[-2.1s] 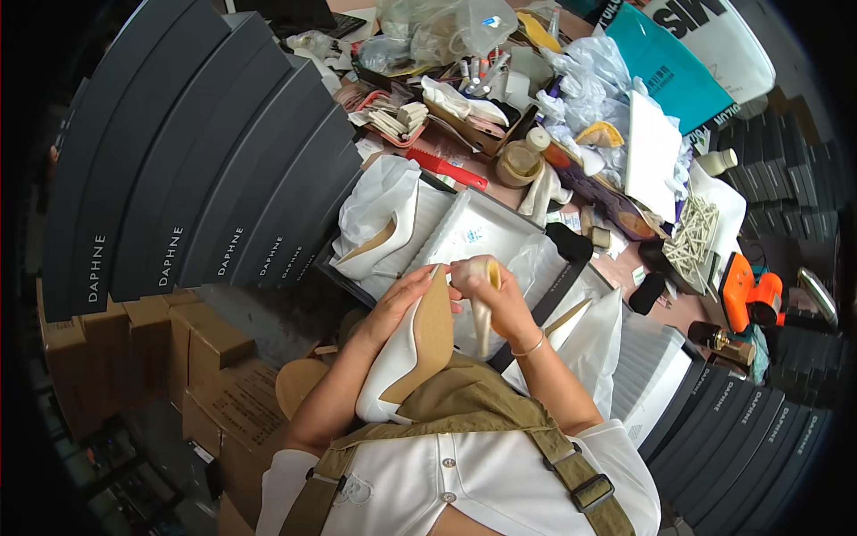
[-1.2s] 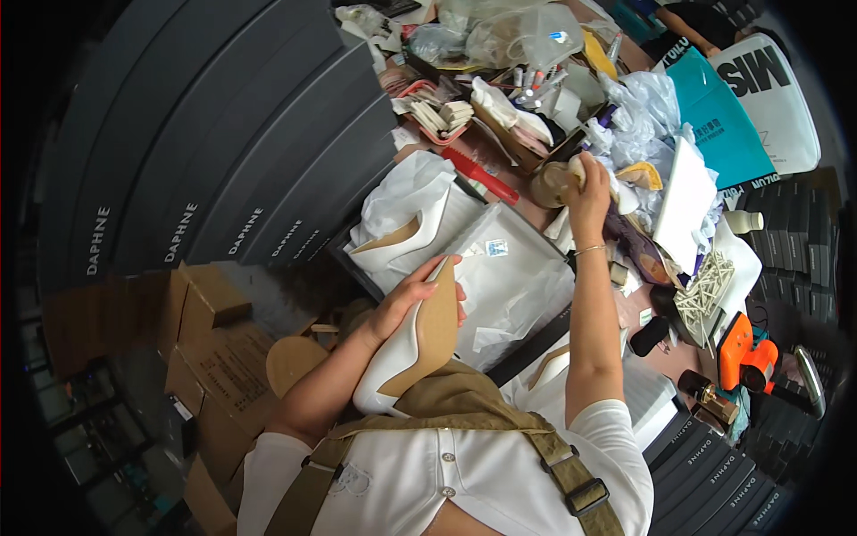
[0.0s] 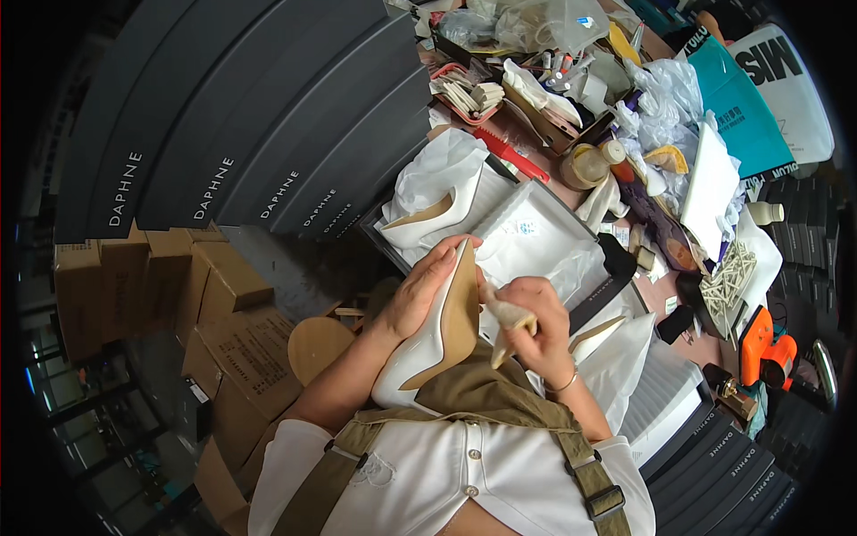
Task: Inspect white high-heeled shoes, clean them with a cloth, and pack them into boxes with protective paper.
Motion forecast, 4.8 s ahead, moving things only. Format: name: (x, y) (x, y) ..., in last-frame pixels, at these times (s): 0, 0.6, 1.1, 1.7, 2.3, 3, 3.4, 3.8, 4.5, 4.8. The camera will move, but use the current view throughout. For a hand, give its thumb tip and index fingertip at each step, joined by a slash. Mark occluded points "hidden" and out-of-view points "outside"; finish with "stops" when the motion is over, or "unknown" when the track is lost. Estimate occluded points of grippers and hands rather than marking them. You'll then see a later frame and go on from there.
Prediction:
white high-heeled shoe: (434, 330) (431, 345) (434, 346) (437, 348) (435, 339) (432, 342) (432, 341) (430, 344) (431, 351) (435, 337)
yellowish cleaning cloth: (509, 322) (464, 374) (468, 344) (475, 348) (480, 398) (449, 381) (447, 402) (447, 385) (473, 345) (547, 257)
left hand: (449, 251)/(478, 243) (454, 266)/(486, 261) (461, 264)/(490, 255) (463, 265)/(490, 258) (452, 259)/(484, 257) (453, 262)/(482, 267) (448, 259)/(479, 263) (450, 263)/(480, 265) (448, 266)/(491, 258) (450, 255)/(488, 254)
right hand: (507, 322)/(501, 293) (467, 371)/(456, 343) (470, 357)/(458, 329) (470, 356)/(458, 332) (480, 399)/(464, 380) (464, 382)/(445, 358) (461, 399)/(440, 377) (461, 385)/(444, 361) (481, 346)/(470, 319) (542, 246)/(541, 226)

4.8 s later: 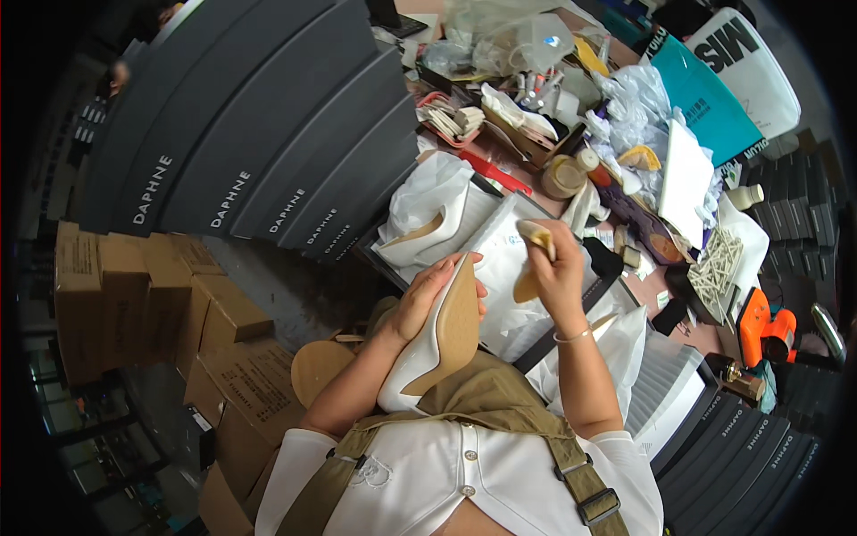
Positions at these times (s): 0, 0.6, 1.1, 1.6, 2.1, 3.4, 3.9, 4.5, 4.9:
white high-heeled shoe: (437, 335) (411, 302) (422, 308) (427, 324) (425, 327) (437, 298) (445, 288) (495, 271) (487, 268)
yellowish cleaning cloth: (534, 252) (522, 302) (519, 324) (492, 343) (446, 386) (632, 241) stops
left hand: (446, 256)/(480, 256) (396, 223)/(440, 210) (414, 229)/(446, 221) (425, 240)/(468, 232) (421, 246)/(462, 240) (447, 199)/(465, 206) (427, 221)/(463, 228) (408, 254)/(439, 256) (405, 262)/(432, 269)
right hand: (530, 245)/(527, 227) (512, 298)/(504, 289) (507, 322)/(502, 311) (485, 359)/(480, 326) (457, 385)/(448, 360) (518, 337)/(516, 312) (499, 318)/(474, 323) (536, 302)/(512, 320) (532, 301)/(508, 318)

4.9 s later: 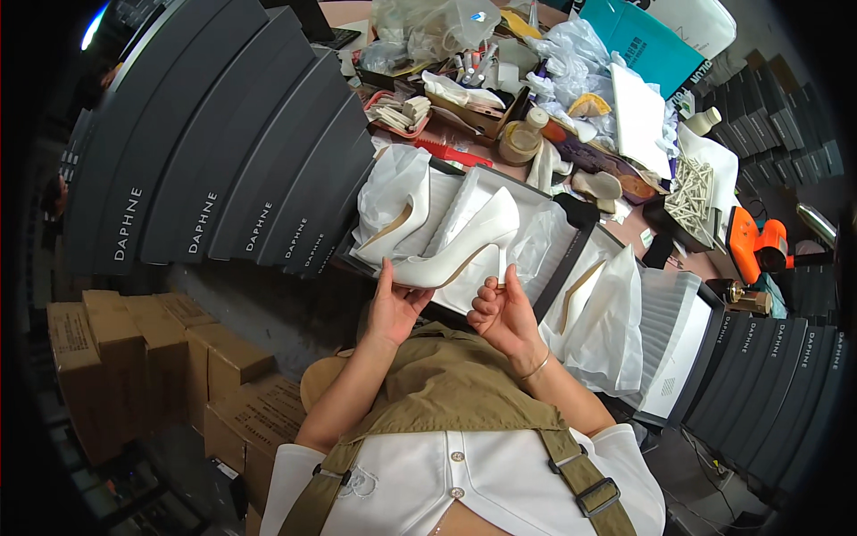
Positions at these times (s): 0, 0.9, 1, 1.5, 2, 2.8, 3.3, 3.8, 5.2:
white high-heeled shoe: (462, 244) (424, 285) (424, 278) (508, 267) (543, 297) (513, 298) (549, 260) (521, 279) (488, 245)
white protective paper bag: (536, 244) (536, 244) (536, 244) (536, 244) (529, 240) (504, 236) (552, 246) (522, 259) (495, 239)
left hand: (382, 259)/(410, 260) (340, 226)/(395, 231) (341, 220)/(392, 214) (454, 241)/(466, 234) (487, 254)/(497, 241) (498, 251)/(498, 242) (534, 338)/(559, 325) (498, 290)/(492, 263) (544, 330)/(551, 326)
right hand: (514, 264)/(495, 286) (478, 349)/(473, 295) (470, 349)/(471, 294) (495, 349)/(512, 302) (563, 335)/(543, 312) (553, 308)/(514, 306) (547, 284)/(541, 265) (515, 303)/(511, 286) (577, 343)/(613, 315)

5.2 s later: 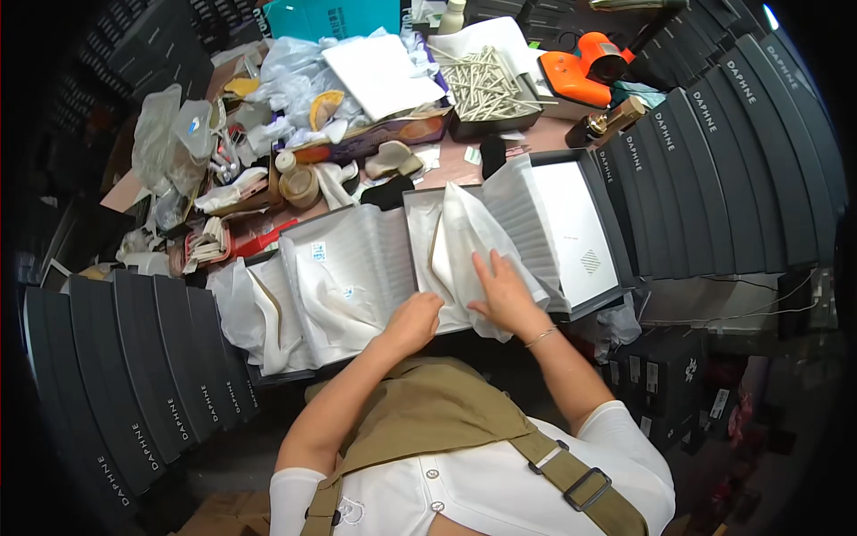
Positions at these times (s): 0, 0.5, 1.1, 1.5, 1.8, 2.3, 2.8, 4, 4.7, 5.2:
white protective paper bag: (482, 252) (456, 246) (476, 253) (458, 252) (460, 254) (456, 256) hidden hidden hidden hidden
ribbed white foam sheet: (522, 221) (522, 221) (522, 221) (522, 221) (514, 230) (505, 225) (469, 280) hidden hidden hidden
dark gray shoebox: (459, 265) (459, 265) (459, 265) (459, 265) (459, 265) (459, 265) (459, 265) (422, 262) (427, 289) (620, 393)
dark gray shoebox lid: (578, 230) (578, 230) (578, 230) (578, 230) (578, 230) (578, 230) (578, 230) (434, 262) (443, 298) (629, 400)
left hand: (434, 314)/(438, 304) (439, 288)/(442, 277) (452, 300)/(451, 294) (446, 304)/(452, 277) (466, 286)/(485, 263) (459, 248)/(458, 244) (475, 252)/(476, 232) (392, 269)/(407, 270) (361, 318)/(389, 306) (575, 442)/(576, 378)
right hand: (472, 299)/(481, 251) (467, 270)/(493, 227) (454, 271)/(460, 265) (522, 296)/(537, 281) (536, 289)/(544, 273) (543, 288)/(553, 259) (491, 326)/(495, 297) (465, 271)/(473, 271) (475, 373)/(494, 317) (612, 465)/(623, 428)

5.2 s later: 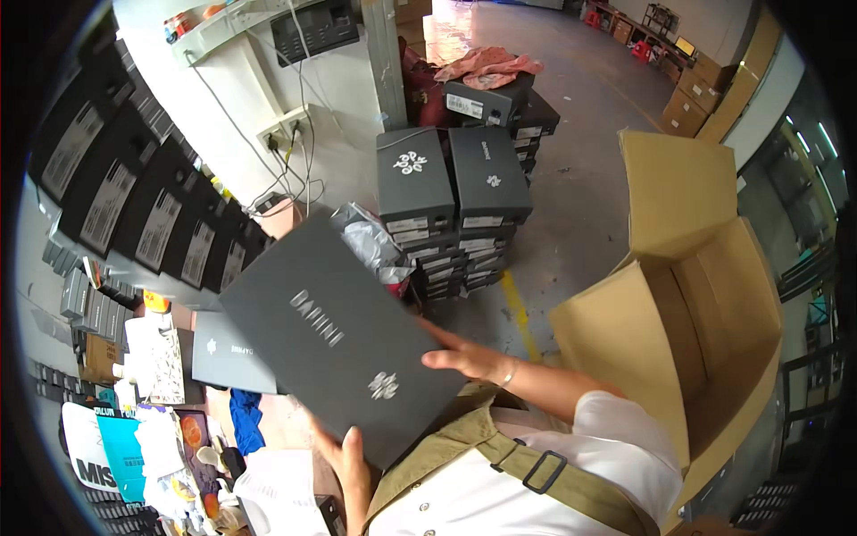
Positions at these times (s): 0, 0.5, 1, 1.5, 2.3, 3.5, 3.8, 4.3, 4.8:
dark gray shoebox: (343, 340) (475, 183) (465, 179) (472, 179) (488, 157) hidden hidden hidden hidden
dark gray shoebox lid: (341, 338) (473, 177) (463, 173) (471, 175) (487, 155) hidden hidden hidden hidden
dark shoebox with white label: (485, 96) (485, 96) (485, 96) (490, 100) (502, 93) hidden hidden hidden hidden
left hand: (355, 429)/(313, 399) (441, 351)/(407, 326) (450, 280)/(412, 263) (458, 218)/(437, 218) (481, 200)/(456, 200) (379, 513)/(373, 515) outside outside outside
right hand: (426, 360)/(405, 319) (514, 186)/(501, 193) (509, 143)/(516, 143) (516, 93)/(510, 101) (550, 83)/(542, 93) (317, 527)/(294, 520) outside outside/(299, 535) outside

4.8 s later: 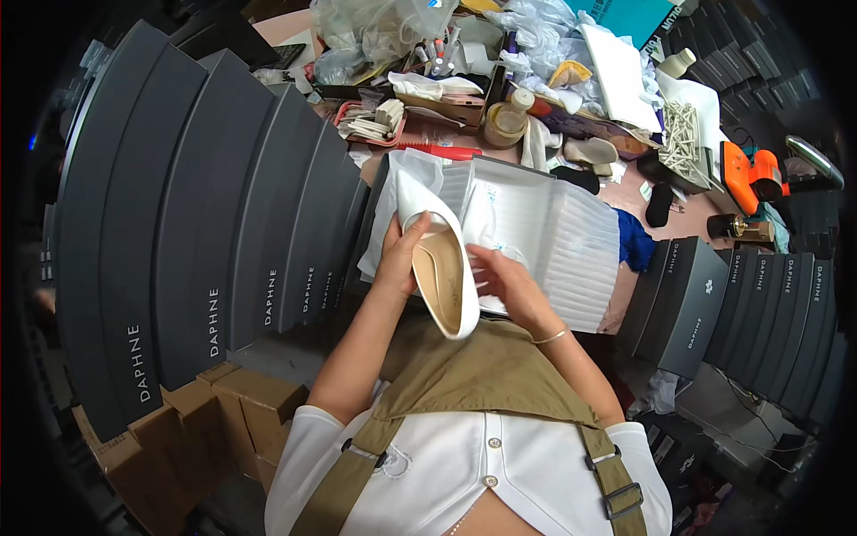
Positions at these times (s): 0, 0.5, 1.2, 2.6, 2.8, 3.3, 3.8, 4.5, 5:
white high-heeled shoe: (438, 257) (463, 238) (490, 223) (483, 247) (446, 267) (449, 261) (563, 251) (537, 286) (536, 330)
white protective paper bag: (396, 194) (396, 194) (396, 194) (396, 194) (396, 194) (396, 194) (396, 194) (394, 235) (497, 192)
left hand: (428, 217)/(429, 206) (395, 203)/(430, 194) (403, 207)/(437, 215) (431, 215)/(448, 210) (456, 231)/(480, 231) (465, 227)/(495, 239) (532, 246)/(531, 213) (404, 201)/(379, 215) (464, 210)/(453, 208)
right hand: (492, 253)/(470, 244) (501, 285)/(496, 264) (539, 248)/(518, 247) (523, 287)/(515, 272) (482, 317)/(479, 292) (490, 318)/(490, 304) (554, 304)/(567, 265) (547, 350)/(533, 302) (578, 379)/(542, 323)

